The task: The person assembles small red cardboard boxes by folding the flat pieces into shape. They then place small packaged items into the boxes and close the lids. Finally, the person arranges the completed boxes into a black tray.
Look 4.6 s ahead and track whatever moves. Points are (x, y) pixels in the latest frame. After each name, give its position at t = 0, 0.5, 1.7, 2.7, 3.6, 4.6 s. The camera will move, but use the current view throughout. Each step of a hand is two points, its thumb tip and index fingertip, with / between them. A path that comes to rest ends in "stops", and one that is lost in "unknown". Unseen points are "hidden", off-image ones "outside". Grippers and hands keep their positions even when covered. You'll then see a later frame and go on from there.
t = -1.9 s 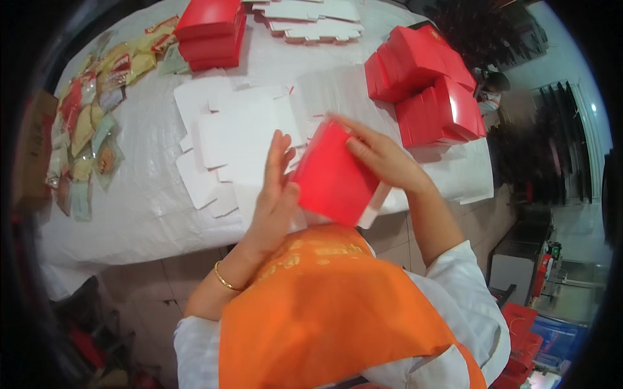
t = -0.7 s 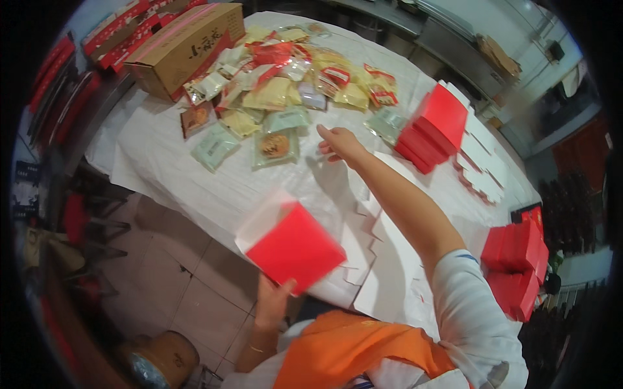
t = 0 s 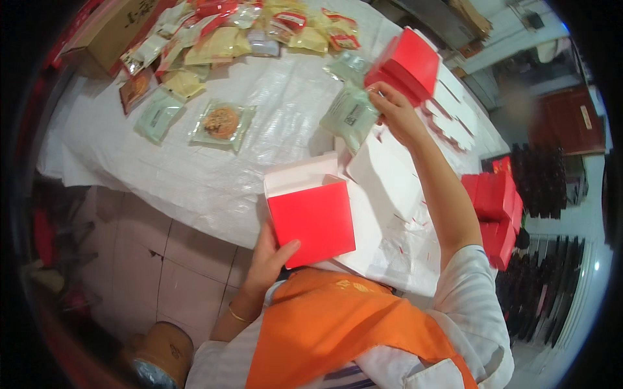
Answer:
small red cardboard box: (311, 222) (369, 262) (378, 276) (383, 283) (386, 282) (504, 217)
pale green wrapped pastry: (351, 115) (457, 249) hidden hidden hidden hidden
left hand: (296, 241)/(286, 212) (351, 281)/(353, 244) (367, 273)/(369, 237) (386, 247)/(380, 255) (390, 266)/(398, 260) (428, 241)/(435, 210)
right hand: (368, 95)/(366, 97) (459, 203)/(458, 208) (424, 271)/(413, 262) (431, 273)/(438, 253) (428, 276)/(417, 266) (508, 236)/(516, 229)

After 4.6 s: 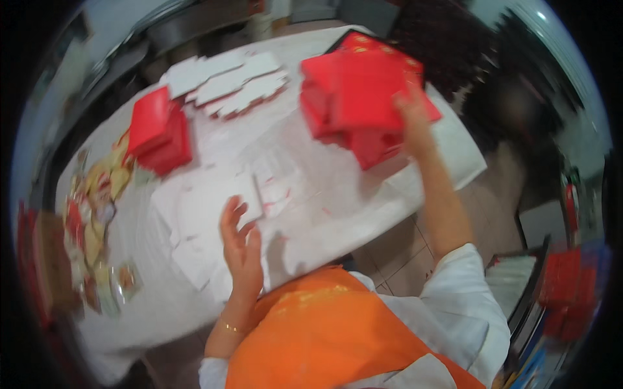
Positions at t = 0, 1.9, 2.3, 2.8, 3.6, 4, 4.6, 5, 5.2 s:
small red cardboard box: (370, 89) (393, 83) stops
small red cardboard box: (216, 214) (226, 244) (226, 243) (210, 241) (217, 253) (218, 248) (227, 255) (233, 281) (230, 286)
left hand: (255, 229)/(235, 199) (249, 280)/(232, 259) (245, 279)/(231, 259) (229, 285)/(208, 262) (236, 278)/(231, 270) (242, 288)/(239, 281) (235, 286)/(234, 281) (232, 284)/(226, 270) (234, 289)/(227, 275)
right hand: (393, 100)/(402, 81) (281, 290)/(255, 265) (277, 283)/(261, 274) (250, 257)/(245, 255) (261, 260)/(252, 256) (228, 199)/(223, 190) (229, 216)/(228, 207) (223, 249)/(223, 249) (226, 256)/(220, 255)

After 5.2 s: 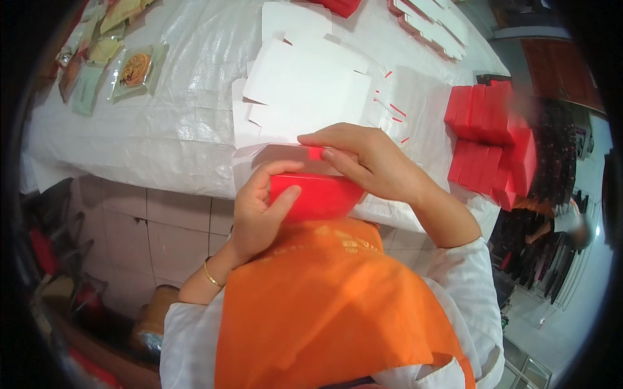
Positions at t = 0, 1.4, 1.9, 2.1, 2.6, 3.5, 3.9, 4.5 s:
small red cardboard box: (313, 191) (321, 200) (324, 203) (324, 205) (324, 203) (326, 204) (326, 207) (333, 201)
left hand: (294, 187)/(296, 165) (290, 186)/(300, 176) (283, 185)/(296, 179) (281, 184)/(293, 179) (280, 183)/(295, 175) (292, 181)/(298, 157) (310, 202)/(316, 181) (310, 190)/(325, 180)
right hand: (329, 149)/(313, 139) (347, 184)/(336, 179) (346, 185)/(332, 180) (346, 189)/(332, 183) (346, 184)/(330, 180) (346, 206)/(319, 184) (352, 206)/(325, 181) (357, 189)/(357, 189)

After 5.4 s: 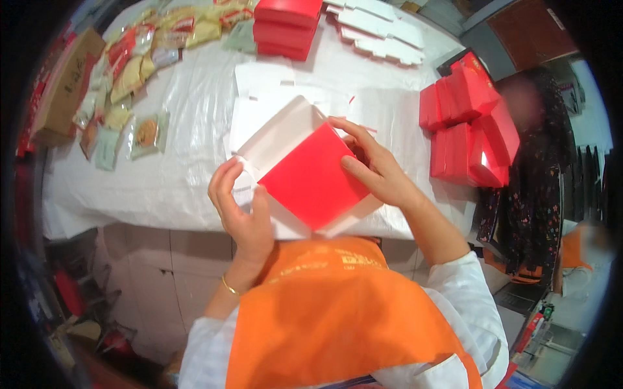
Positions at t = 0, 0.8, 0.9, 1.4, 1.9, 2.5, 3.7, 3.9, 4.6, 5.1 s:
small red cardboard box: (313, 175) (326, 191) (333, 191) (346, 198) (345, 207) (350, 216) (348, 232) (346, 234) (341, 232) (342, 230)
left hand: (260, 186)/(244, 162) (283, 175)/(288, 167) (284, 173)/(291, 167) (289, 172)/(301, 163) (293, 186)/(302, 173) (297, 181)/(306, 186) (313, 188)/(325, 182) (315, 196)/(327, 192) (307, 200)/(321, 191) (308, 198)/(320, 189)
right hand: (340, 166)/(329, 128) (359, 164)/(351, 128) (363, 161)/(352, 125) (393, 145)/(369, 120) (384, 137)/(371, 132) (393, 173)/(377, 175) (391, 192)/(372, 184) (383, 203)/(361, 194) (374, 193)/(349, 192) (370, 185)/(351, 184)

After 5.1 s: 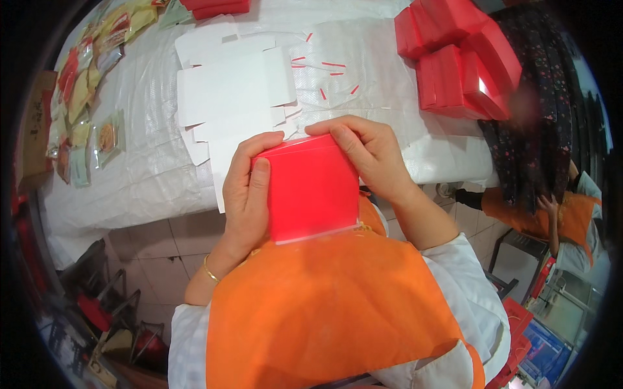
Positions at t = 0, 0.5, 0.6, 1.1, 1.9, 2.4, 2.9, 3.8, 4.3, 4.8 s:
small red cardboard box: (311, 189) (311, 186) (310, 186) (315, 189) (306, 177) (303, 183) (298, 186) (240, 84) (136, 213) (155, 196)
clear-wrapped golden pastry: (107, 139) (107, 139) (107, 139) (107, 139) (107, 139) (107, 139) (107, 139) (107, 139) (107, 139) (114, 111)
left hand: (262, 159)/(277, 144) (281, 167)/(280, 140) (283, 170)/(281, 142) (299, 164)/(300, 138) (292, 167)/(282, 138) (306, 145)/(302, 136) (298, 146)/(294, 133) (260, 141)/(222, 110) (138, 231)/(130, 231) (152, 210)/(139, 208)
right hand: (336, 129)/(314, 131) (339, 131)/(315, 130) (335, 132)/(311, 132) (335, 132)/(308, 133) (314, 119)/(291, 125) (310, 107)/(287, 127) (318, 128)/(286, 129) (285, 83)/(274, 69) (127, 146)/(104, 130) (111, 114)/(118, 98)

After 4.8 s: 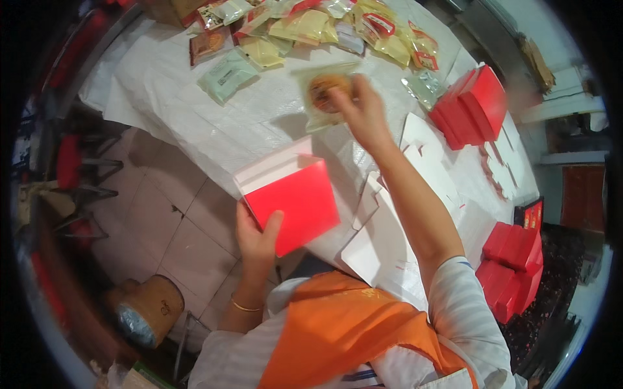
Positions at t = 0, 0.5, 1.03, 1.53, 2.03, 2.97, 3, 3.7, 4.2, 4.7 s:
small red cardboard box: (291, 204) (379, 249) (407, 298) (422, 312) (421, 313) (420, 315) (422, 316) (426, 324) stops
clear-wrapped golden pastry: (329, 94) (426, 202) hidden hidden hidden hidden hidden hidden hidden hidden
left hand: (279, 212)/(259, 191) (364, 251)/(357, 217) (389, 287)/(390, 249) (411, 303)/(430, 268) (414, 303)/(420, 260) (422, 295)/(398, 289) (422, 295)/(398, 289) (425, 308)/(401, 301) (424, 302)/(429, 291) (418, 301)/(429, 296)
right hand: (331, 97)/(344, 91) (423, 210)/(458, 183) (441, 290)/(448, 281) (451, 310)/(441, 297) (447, 306)/(446, 288) (449, 303)/(438, 293) (452, 305)/(442, 292) (459, 317)/(444, 308) (460, 312)/(452, 298) (454, 314)/(446, 303)

